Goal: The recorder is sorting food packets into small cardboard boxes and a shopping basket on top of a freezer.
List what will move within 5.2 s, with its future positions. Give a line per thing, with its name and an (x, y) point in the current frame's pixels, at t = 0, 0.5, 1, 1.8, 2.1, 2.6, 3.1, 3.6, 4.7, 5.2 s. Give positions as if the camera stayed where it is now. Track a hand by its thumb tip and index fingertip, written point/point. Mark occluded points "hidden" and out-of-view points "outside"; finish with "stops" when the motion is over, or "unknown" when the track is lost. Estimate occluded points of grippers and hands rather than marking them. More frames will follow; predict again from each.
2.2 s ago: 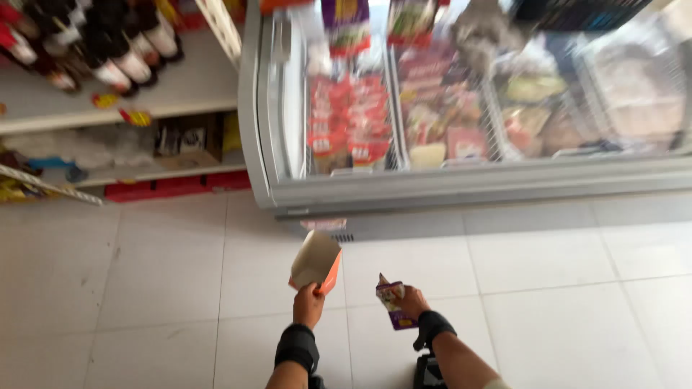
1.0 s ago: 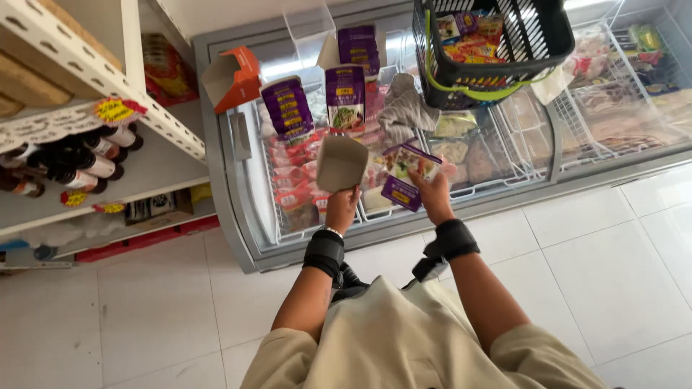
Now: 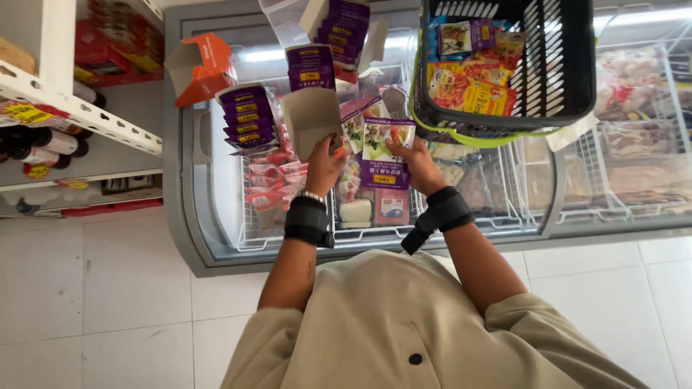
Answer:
orange cardboard display box: (313, 121) (327, 105) (327, 105) (327, 105) (327, 105) (327, 105) (327, 105) (305, 124) (308, 141) (316, 149)
purple soup base packet: (386, 153) (379, 165) (360, 173) (366, 166) (361, 154) (353, 161) (370, 166) (364, 157) (330, 125) (318, 144)
purple soup base packet: (362, 121) (357, 134) (292, 141) (333, 117) (328, 131) (321, 153) (317, 144) hidden hidden hidden
left hand: (343, 155)/(335, 140) (348, 159)/(350, 155) (288, 139)/(281, 128) (334, 116)/(336, 107) (321, 130)/(316, 129) (323, 183)/(323, 165) (306, 141)/(301, 132) (312, 130)/(315, 127) (311, 134)/(305, 120) (308, 148)/(309, 141)
right hand: (391, 144)/(387, 140) (382, 151)/(374, 149) (356, 165)/(344, 147) (365, 154)/(364, 152) (375, 133)/(368, 137) (365, 143)/(357, 146) (380, 153)/(378, 151) (379, 142)/(372, 140) (363, 113)/(351, 102) (336, 161)/(345, 117)

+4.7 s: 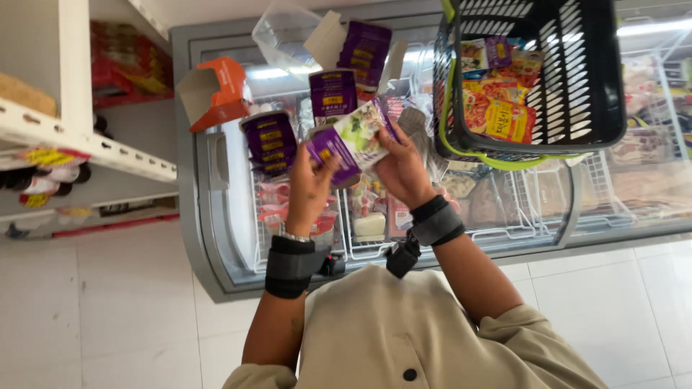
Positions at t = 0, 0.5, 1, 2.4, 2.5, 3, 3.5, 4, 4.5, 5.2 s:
orange cardboard display box: (333, 162) (334, 165) (331, 154) (324, 152) stops
purple soup base packet: (350, 142) (335, 160) (331, 153) (325, 152) stops
black shopping basket: (530, 76) (530, 76) (530, 76) (510, 50) (513, 48) (513, 51) (513, 53) (523, 61) (531, 61) (531, 61)
purple seafood soup packet: (486, 53) (486, 53) (486, 53) (444, 58) (436, 59) (450, 67) (445, 88) (471, 49) (534, 18) (563, 17)
left hand: (337, 155)/(327, 140) (327, 165)/(328, 159) (322, 173)/(325, 166) (453, 43)/(446, 47) (457, 43)/(450, 45) (454, 43)/(448, 47) (453, 40)/(449, 45) (467, 47)/(461, 51) (487, 11)/(480, 14) (531, 46)/(521, 22)
right hand: (387, 130)/(373, 118) (353, 176)/(361, 130) (365, 169)/(371, 145) (448, 73)/(452, 48) (440, 67)/(444, 52) (455, 81)/(457, 62) (455, 99)/(457, 92) (474, 58)/(479, 47) (551, 24)/(565, 14) (593, 16)/outside

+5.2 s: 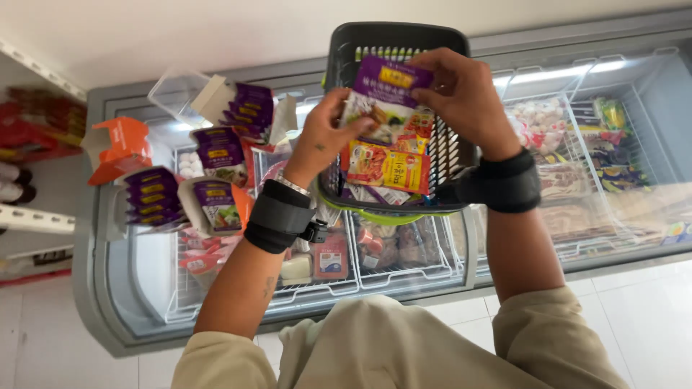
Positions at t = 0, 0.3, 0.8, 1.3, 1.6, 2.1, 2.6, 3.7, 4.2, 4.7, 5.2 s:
purple seafood soup packet: (384, 99) (358, 143) (213, 140) (169, 116) (189, 115) (256, 135) (249, 139) (246, 142) (246, 135) (244, 135) hidden
left hand: (370, 121)/(364, 98) (353, 155)/(358, 143) (202, 148)/(205, 143) (159, 126)/(160, 119) (172, 120)/(173, 117) (212, 115)/(219, 116) (232, 136)/(232, 129) (228, 145)/(231, 136) (221, 134)/(224, 133) (226, 139)/(224, 144) (161, 128)/(161, 118)
right hand: (417, 96)/(412, 62) (376, 160)/(377, 112) (291, 174)/(291, 156) (278, 159)/(296, 145) (283, 157)/(293, 153) (274, 156)/(286, 140) (268, 152)/(268, 138) (265, 153)/(262, 142) (266, 147)/(266, 145) (259, 149)/(261, 143) (248, 153)/(248, 144)

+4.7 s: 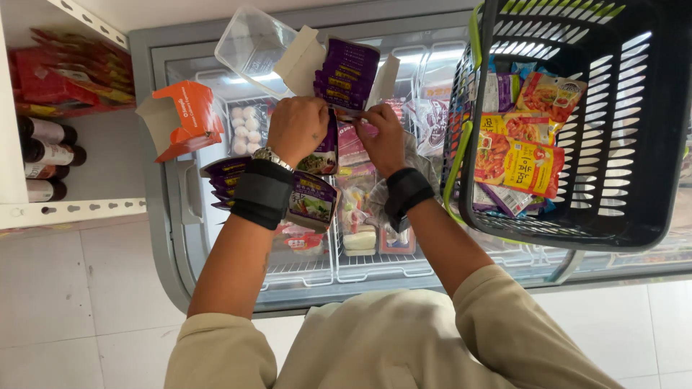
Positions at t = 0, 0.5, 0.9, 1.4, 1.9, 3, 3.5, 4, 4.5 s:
orange cardboard display box: (310, 202) (310, 202) (321, 193) (328, 193) (308, 198) stops
purple soup base packet: (311, 200) (311, 200) (321, 193) (326, 197) (316, 209) stops
black shopping basket: (571, 121) (571, 121) (571, 121) (571, 121) (571, 121) (547, 106) (544, 105) (581, 180) (581, 180)
purple soup base packet: hidden hidden hidden hidden hidden (486, 86) (540, 41) (533, 122) (331, 185)
red box of purple packets: (225, 180) (225, 180) (225, 180) (249, 179) (228, 179) stops
left hand: (325, 109)/(319, 114) (271, 106)/(270, 91) (233, 220)/(227, 203) (252, 193)/(236, 186) (284, 203)/(270, 181) (484, 110)/(484, 108) (497, 93)/(492, 82) (491, 119)/(475, 96) (290, 182)/(285, 170)
right hand: (357, 122)/(361, 115) (359, 136)/(361, 124) (347, 186)/(348, 172) (360, 186)/(365, 165) (399, 236)/(392, 229) (441, 104)/(470, 63) (566, 30)/(556, 25) (573, 149)/(576, 130) (382, 200)/(386, 171)

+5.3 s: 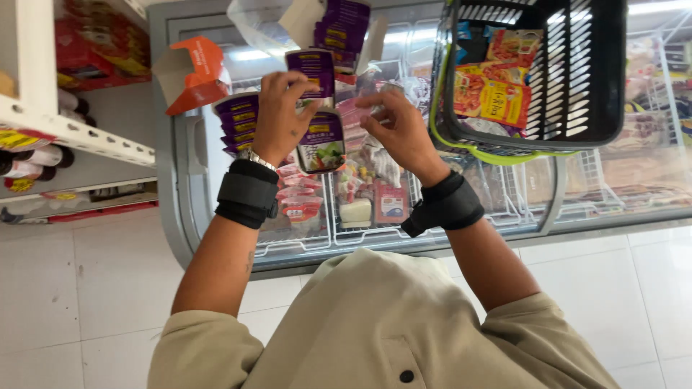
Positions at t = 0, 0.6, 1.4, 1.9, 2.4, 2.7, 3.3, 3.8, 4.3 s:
black shopping basket: (530, 73) (525, 51) (513, 65) (509, 65) (506, 61) (509, 59) (521, 64) stops
purple soup base packet: hidden hidden (437, 98) (445, 70) (454, 38) (461, 17) (496, 36) (354, 103) (324, 121)
yellow and red food packet: (492, 98) (492, 98) (473, 50) (492, 54) stops
left hand: (319, 103)/(314, 88) (466, 63)/(462, 63) (451, 64)/(448, 64) (452, 57)/(450, 58) (452, 60)/(449, 59) (457, 54)/(454, 34) (467, 65)/(462, 56) (331, 111)/(325, 112) (308, 130)/(306, 130)
right hand: (362, 120)/(359, 103) (466, 38)/(462, 37) (444, 90)/(440, 73) unknown

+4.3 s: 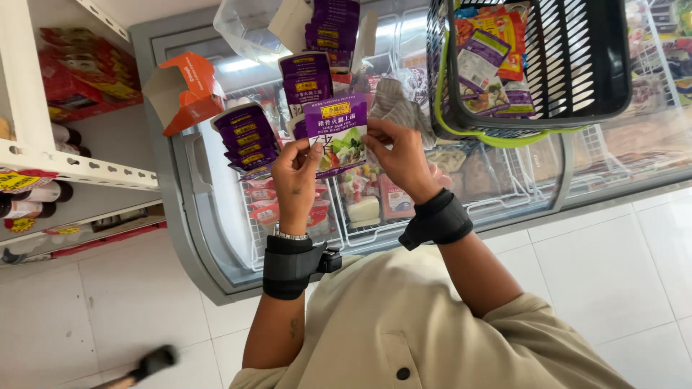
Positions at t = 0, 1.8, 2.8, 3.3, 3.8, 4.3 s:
black shopping basket: (530, 63) (510, 55) (514, 60) stops
purple soup base packet: (335, 135) (315, 148) (315, 148) (315, 148) (315, 148) hidden
purple soup base packet: (480, 59) (480, 59) outside (344, 89) (316, 143) hidden
left hand: (320, 146)/(318, 146) (467, 29)/(471, 21) outside (324, 80)/(308, 61) (306, 147)/(295, 127) (430, 16)/(428, 9)

